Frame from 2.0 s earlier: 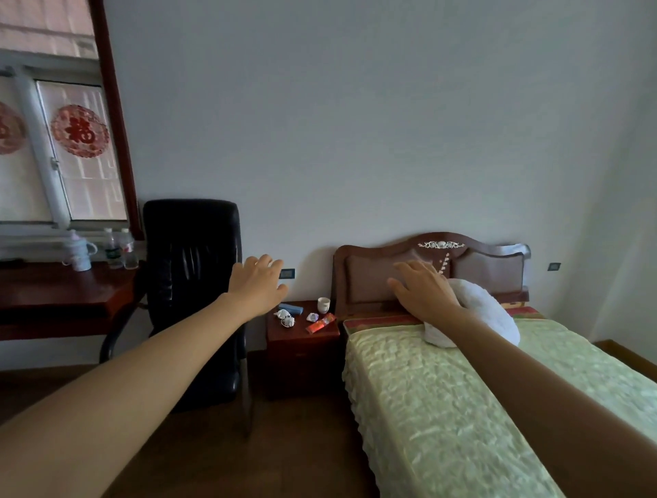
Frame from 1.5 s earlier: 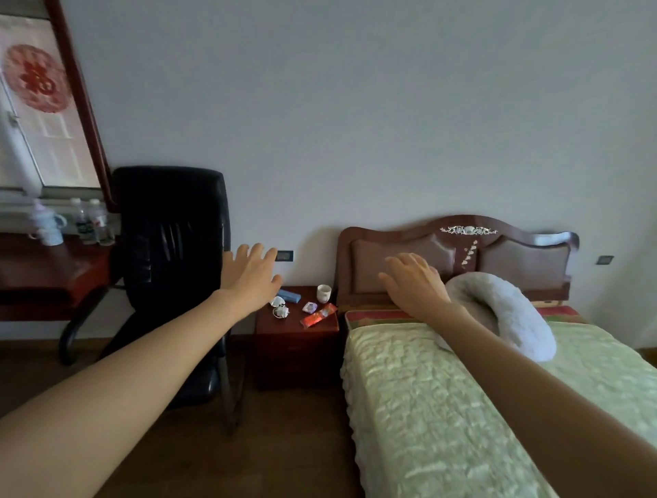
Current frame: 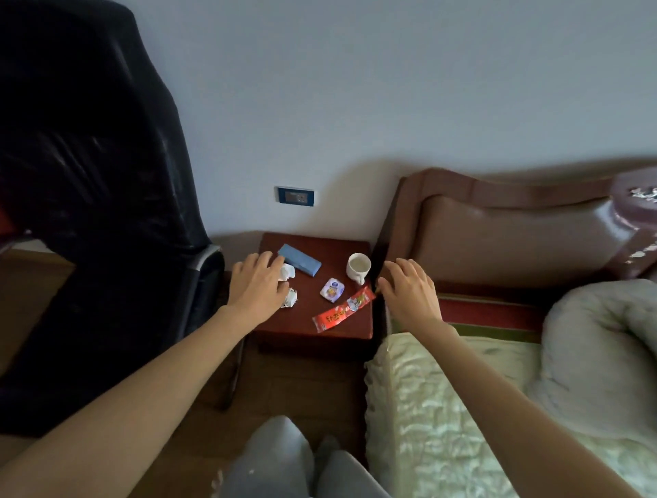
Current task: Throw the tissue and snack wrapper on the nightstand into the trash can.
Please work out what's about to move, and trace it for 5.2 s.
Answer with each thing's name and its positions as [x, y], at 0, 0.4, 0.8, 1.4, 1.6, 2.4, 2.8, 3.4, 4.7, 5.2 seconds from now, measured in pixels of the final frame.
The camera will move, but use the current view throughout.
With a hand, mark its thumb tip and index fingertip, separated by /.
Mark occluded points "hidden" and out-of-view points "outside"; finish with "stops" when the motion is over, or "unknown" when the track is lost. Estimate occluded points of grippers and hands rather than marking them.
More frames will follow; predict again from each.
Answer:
crumpled white tissue: [286, 272] [286, 272] [286, 272] [288, 275] [289, 276] [305, 281] [310, 270] [369, 317] hidden hidden
red snack wrapper: [344, 309] [344, 309] [344, 309] [344, 309] [344, 309] [339, 306] [350, 299] [405, 396] hidden hidden
left hand: [284, 282]/[279, 258] [274, 265]/[272, 248] [277, 268]/[278, 255] [290, 285]/[286, 267] [288, 283]/[286, 270] [304, 286]/[305, 272] [308, 277]/[312, 262] [361, 326]/[376, 306] unknown
right hand: [382, 280]/[390, 263] [349, 269]/[355, 258] [332, 282]/[338, 282] [330, 304]/[336, 301] [335, 304]/[343, 300] [334, 308]/[348, 300] [346, 307]/[355, 297] [392, 403]/[416, 398] unknown

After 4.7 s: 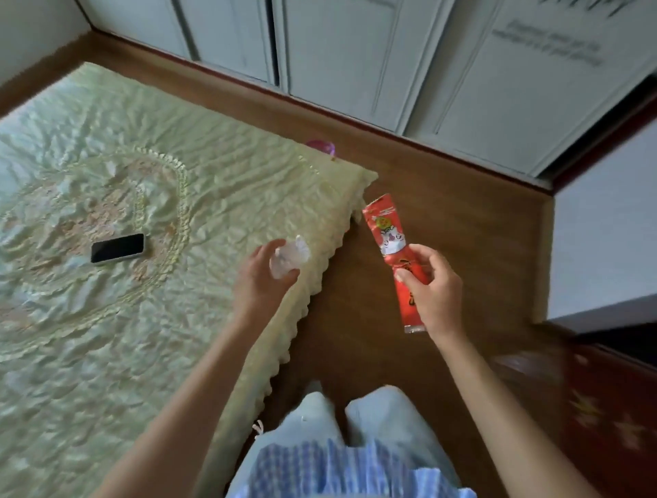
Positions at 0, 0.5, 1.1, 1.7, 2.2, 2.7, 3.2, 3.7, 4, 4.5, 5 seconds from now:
crumpled white tissue: [289, 258] [386, 194] [411, 133] [399, 71] [396, 67] [351, 79] [325, 111] [317, 158] [318, 171] stops
red snack wrapper: [396, 259] [490, 215] [499, 130] [471, 62] [448, 34] [382, 37] [338, 72] [333, 110] [333, 120] [327, 139] [322, 156]
left hand: [298, 271]/[286, 241] [401, 195]/[394, 172] [434, 120]/[424, 105] [423, 49]/[409, 41] [422, 37]/[407, 31] [371, 43]/[357, 40] [335, 79]/[323, 80] [323, 131]/[315, 135] [324, 144]/[315, 150] [325, 138]/[316, 143] [317, 137]/[308, 144]
right hand: [396, 271]/[410, 248] [495, 213]/[511, 198] [508, 118]/[517, 107] [480, 44]/[484, 37] [457, 18]/[454, 9] [389, 21]/[383, 12] [342, 56]/[335, 52] [336, 97]/[328, 95] [335, 108]/[328, 106] [327, 126]/[321, 127] [315, 129]/[312, 132]

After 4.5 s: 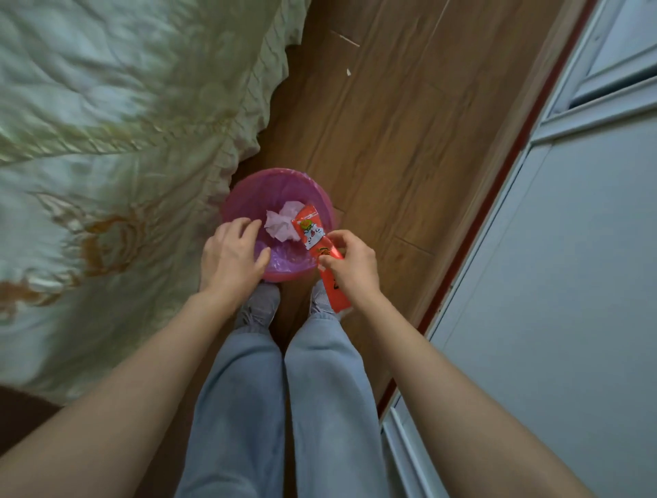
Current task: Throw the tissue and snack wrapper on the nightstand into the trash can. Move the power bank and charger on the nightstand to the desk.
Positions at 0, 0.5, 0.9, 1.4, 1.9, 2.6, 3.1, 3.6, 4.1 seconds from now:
red snack wrapper: [322, 252] [289, 237] [289, 237] [289, 237] [289, 237] [289, 237] hidden hidden hidden
left hand: [265, 251]/[254, 223] [217, 226]/[201, 196] [68, 198]/[32, 132] unknown
right hand: [321, 258]/[326, 237] [291, 220]/[302, 209] [310, 224]/[324, 186] unknown

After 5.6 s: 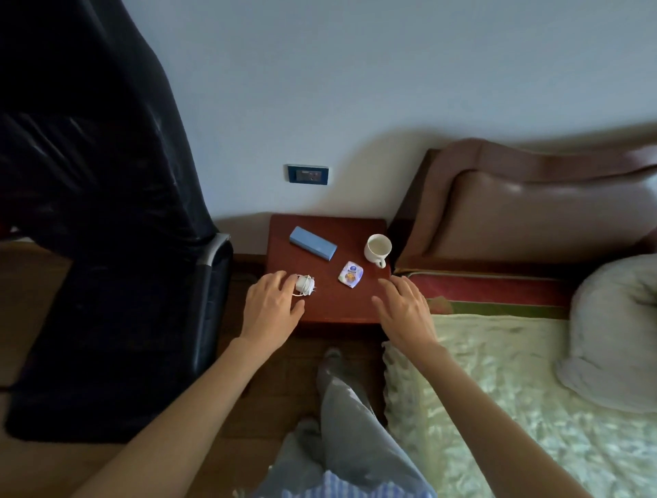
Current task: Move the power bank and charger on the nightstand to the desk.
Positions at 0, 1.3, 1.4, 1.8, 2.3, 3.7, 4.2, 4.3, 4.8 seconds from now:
blue power bank: [313, 243] [313, 243] [318, 246] [310, 241] [287, 251] [231, 206] [202, 296] [195, 329] outside
white charger with coiled cable: [304, 284] [304, 284] [304, 284] [304, 284] [300, 287] [319, 225] [323, 231] [313, 242] [184, 391]
left hand: [301, 301]/[293, 275] [308, 252]/[319, 233] [308, 254]/[320, 236] [303, 251]/[306, 233] [285, 264]/[282, 243] [235, 229]/[218, 198] [224, 313]/[180, 299] [219, 344]/[172, 334] outside
right hand: [377, 301]/[385, 286] [329, 272]/[336, 272] [326, 274]/[332, 273] [317, 272]/[326, 268] [296, 298]/[303, 277] [311, 235]/[322, 215] [324, 244]/[321, 219] [316, 257]/[308, 232] [199, 413]/[170, 381]

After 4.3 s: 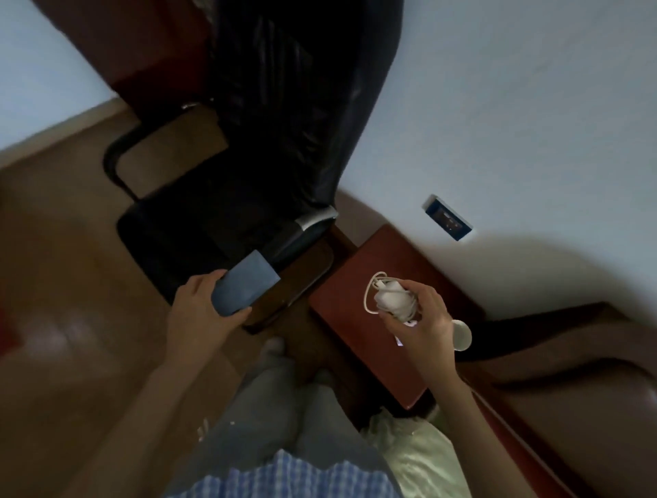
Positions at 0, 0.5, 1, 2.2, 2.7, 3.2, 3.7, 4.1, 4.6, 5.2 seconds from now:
blue power bank: [243, 283] [14, 414] outside outside outside outside outside outside outside outside
white charger with coiled cable: [393, 298] [185, 337] outside outside outside outside outside outside outside outside
left hand: [250, 311]/[227, 272] [37, 437]/outside outside outside outside outside outside outside outside outside
right hand: [383, 313]/[396, 287] [188, 358]/[189, 317] outside outside outside outside outside outside outside outside

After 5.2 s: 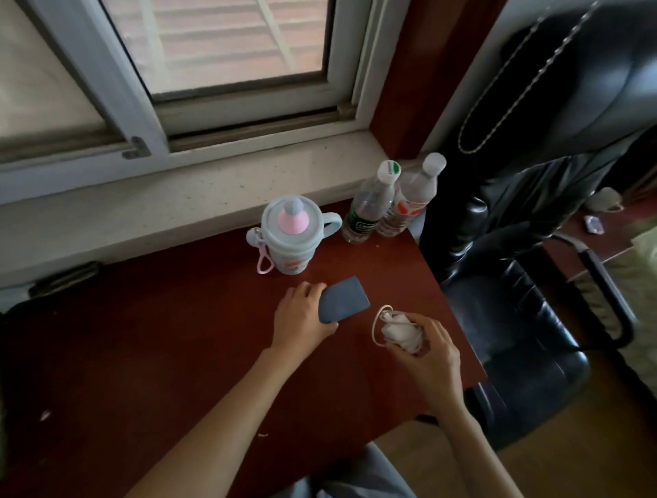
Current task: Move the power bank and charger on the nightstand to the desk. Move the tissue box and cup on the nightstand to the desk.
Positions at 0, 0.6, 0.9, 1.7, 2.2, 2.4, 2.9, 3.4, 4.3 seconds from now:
blue power bank: [340, 301] [378, 266] [380, 267] [367, 271] stops
white charger with coiled cable: [399, 330] [430, 316] [435, 313] [416, 309] [416, 318] [417, 308] stops
left hand: [335, 327]/[323, 290] [372, 290]/[363, 258] [374, 290]/[366, 259] [355, 355]/[346, 323] [349, 380]/[342, 346] [349, 379]/[342, 345] [349, 380]/[342, 345] [350, 379]/[341, 347] outside
right hand: [385, 346]/[401, 320] [416, 330]/[433, 307] [420, 326]/[437, 303] [406, 320]/[420, 299] [405, 330]/[420, 307] [407, 320]/[422, 299] [402, 323]/[424, 291] [433, 377]/[452, 358] outside

